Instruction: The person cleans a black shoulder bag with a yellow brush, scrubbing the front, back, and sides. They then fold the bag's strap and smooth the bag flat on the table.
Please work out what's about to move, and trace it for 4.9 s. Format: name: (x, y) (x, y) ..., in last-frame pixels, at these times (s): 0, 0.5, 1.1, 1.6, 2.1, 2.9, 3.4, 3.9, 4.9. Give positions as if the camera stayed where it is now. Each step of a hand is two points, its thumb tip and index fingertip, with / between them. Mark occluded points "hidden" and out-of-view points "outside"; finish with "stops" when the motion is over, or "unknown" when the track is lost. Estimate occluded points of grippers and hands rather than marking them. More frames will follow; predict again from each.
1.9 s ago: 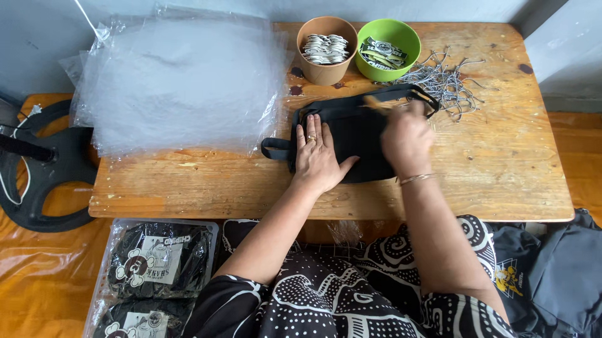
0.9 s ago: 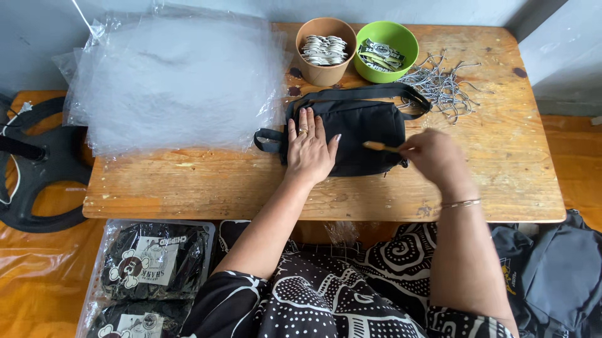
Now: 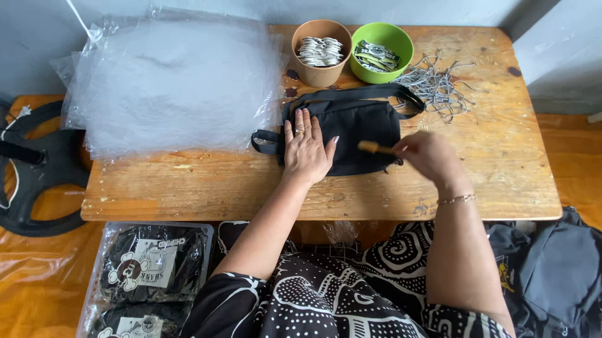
yellow toothbrush: (393, 151) (414, 127) (378, 124) (403, 137) (399, 123) (371, 118) (403, 147) (421, 131) (458, 124)
right hand: (399, 154)/(394, 146) (414, 132)/(420, 126) (377, 127)/(381, 124) (407, 139)/(409, 134) (398, 127)/(400, 123) (374, 126)/(373, 121) (419, 148)/(408, 143) (430, 137)/(422, 129) (458, 135)/(464, 121)

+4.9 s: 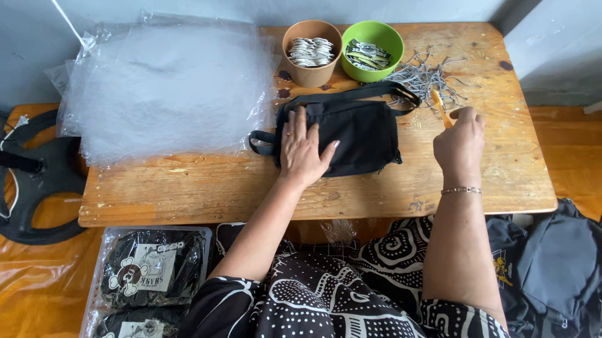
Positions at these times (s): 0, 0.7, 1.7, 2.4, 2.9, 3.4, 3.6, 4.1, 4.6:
black shoulder bag: (339, 138) (343, 141) (359, 173) (343, 162) (341, 155) (337, 145) stops
yellow toothbrush: (449, 122) (443, 142) (443, 142) (443, 142) (437, 135) (440, 127) (412, 124) (339, 128) (373, 113)
left hand: (336, 145)/(315, 126) (307, 130)/(289, 109) (317, 194)/(317, 178) (342, 153)/(334, 134) (341, 154)/(334, 129) (345, 154)/(326, 124) (347, 156)/(327, 128) (341, 158)/(329, 143) (342, 157)/(327, 147)
right hand: (450, 133)/(455, 118) (381, 130)/(393, 129) (428, 164)/(416, 161) (376, 139)/(374, 127) (431, 144)/(442, 140) (447, 134)/(442, 134) (420, 135)/(415, 125) (343, 134)/(342, 128) (375, 123)/(370, 124)

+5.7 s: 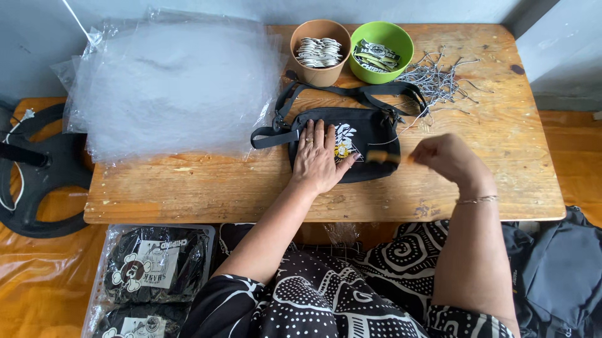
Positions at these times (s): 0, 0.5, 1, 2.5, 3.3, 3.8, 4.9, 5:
yellow toothbrush: (406, 159) (417, 153) (417, 140) (365, 162) (375, 138) (358, 134) (354, 140) (352, 140)
left hand: (356, 156)/(330, 127) (354, 158)/(336, 125) (355, 161)/(334, 127) (343, 135)/(335, 126) (344, 138)/(328, 120) stops
right hand: (418, 159)/(413, 157) (426, 154)/(420, 153) (419, 143)/(419, 136) (365, 163)/(359, 160) (381, 138)/(375, 136) (361, 136)/(359, 135) (357, 146)/(353, 143) (355, 145)/(350, 142)

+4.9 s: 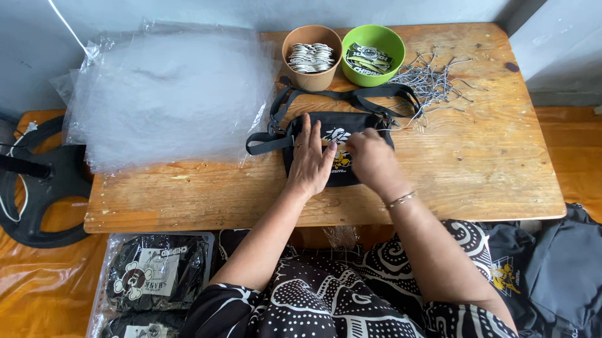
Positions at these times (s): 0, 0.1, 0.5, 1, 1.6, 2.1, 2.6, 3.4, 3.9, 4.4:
black shoulder bag: (340, 149) (340, 149) (340, 149) (340, 149) (334, 149) (364, 140) (368, 134) (363, 139) (363, 164) (366, 167)
yellow toothbrush: (348, 145) (346, 144) (431, 148) (438, 141) (447, 161) stops
left hand: (336, 145)/(319, 122) (336, 145)/(319, 122) (346, 151)/(326, 129) (330, 151)/(320, 143) (304, 143)/(286, 132) (300, 140)/(293, 146) (288, 114)/(303, 119) (295, 119)/(296, 115) (303, 127)/(318, 126) (297, 128)/(331, 141)
right hand: (352, 150)/(348, 147) (350, 149)/(344, 146) (439, 149)/(436, 147) (434, 144)/(441, 139) (370, 139)/(379, 127) (416, 136)/(416, 112) (422, 141)/(422, 111) (438, 125)/(423, 109) (426, 135)/(414, 119) (429, 127)/(419, 114)

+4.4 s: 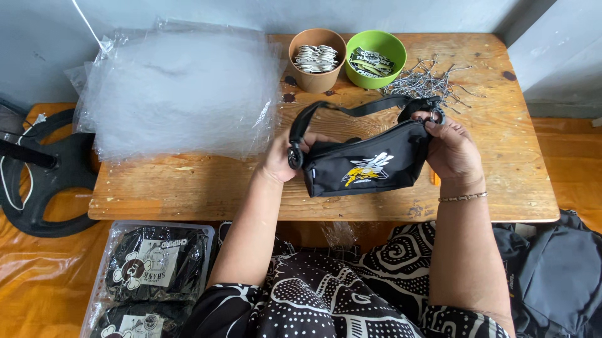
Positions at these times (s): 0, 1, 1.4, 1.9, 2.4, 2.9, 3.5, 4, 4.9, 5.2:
black shoulder bag: (365, 163) (357, 154) (350, 155) (350, 158) (361, 168) (347, 167) (344, 165) (338, 171) stops
left hand: (301, 123)/(332, 138) (292, 143)/(310, 117) (288, 150)/(308, 123) (294, 148)/(300, 120) (309, 150)/(325, 115) (307, 149)/(316, 133) (309, 140)/(311, 131) (310, 138)/(300, 112) (350, 146)/(343, 135) (356, 146)/(352, 144)
right hand: (427, 127)/(418, 115) (448, 118)/(447, 116) (453, 105)/(457, 92) (418, 116)/(420, 96) (441, 102)/(377, 116) (380, 124)/(386, 125) (379, 127)/(382, 123) (368, 133)/(372, 123) (372, 123)/(372, 124) (378, 119)/(392, 124)

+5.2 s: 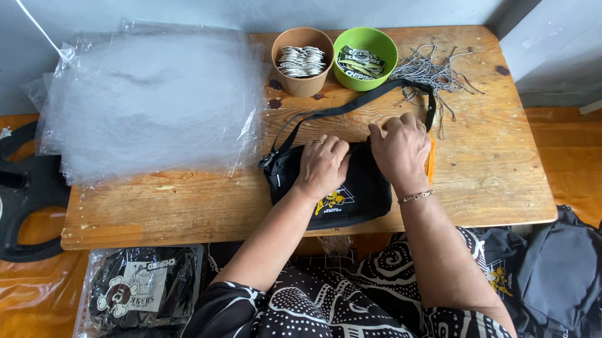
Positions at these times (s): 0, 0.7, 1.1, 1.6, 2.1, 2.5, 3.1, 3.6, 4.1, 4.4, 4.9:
left hand: (348, 157)/(344, 155) (342, 166)/(337, 156) (340, 164)/(335, 155) (337, 155)/(341, 148) (317, 140)/(306, 118) (316, 142)/(311, 127) (339, 143)/(343, 121) (342, 146)/(338, 123) (341, 149)/(343, 124) (343, 154)/(343, 141) (335, 158)/(329, 146)
right hand: (370, 127)/(385, 131) (321, 119)/(318, 115) (338, 121)/(337, 116) (361, 98)/(355, 89) (375, 97)/(363, 83) (436, 76)/(434, 55) (417, 78)/(400, 46) (386, 77)/(387, 65) (427, 70)/(423, 46) (346, 100)/(337, 80) (326, 118)/(314, 106)

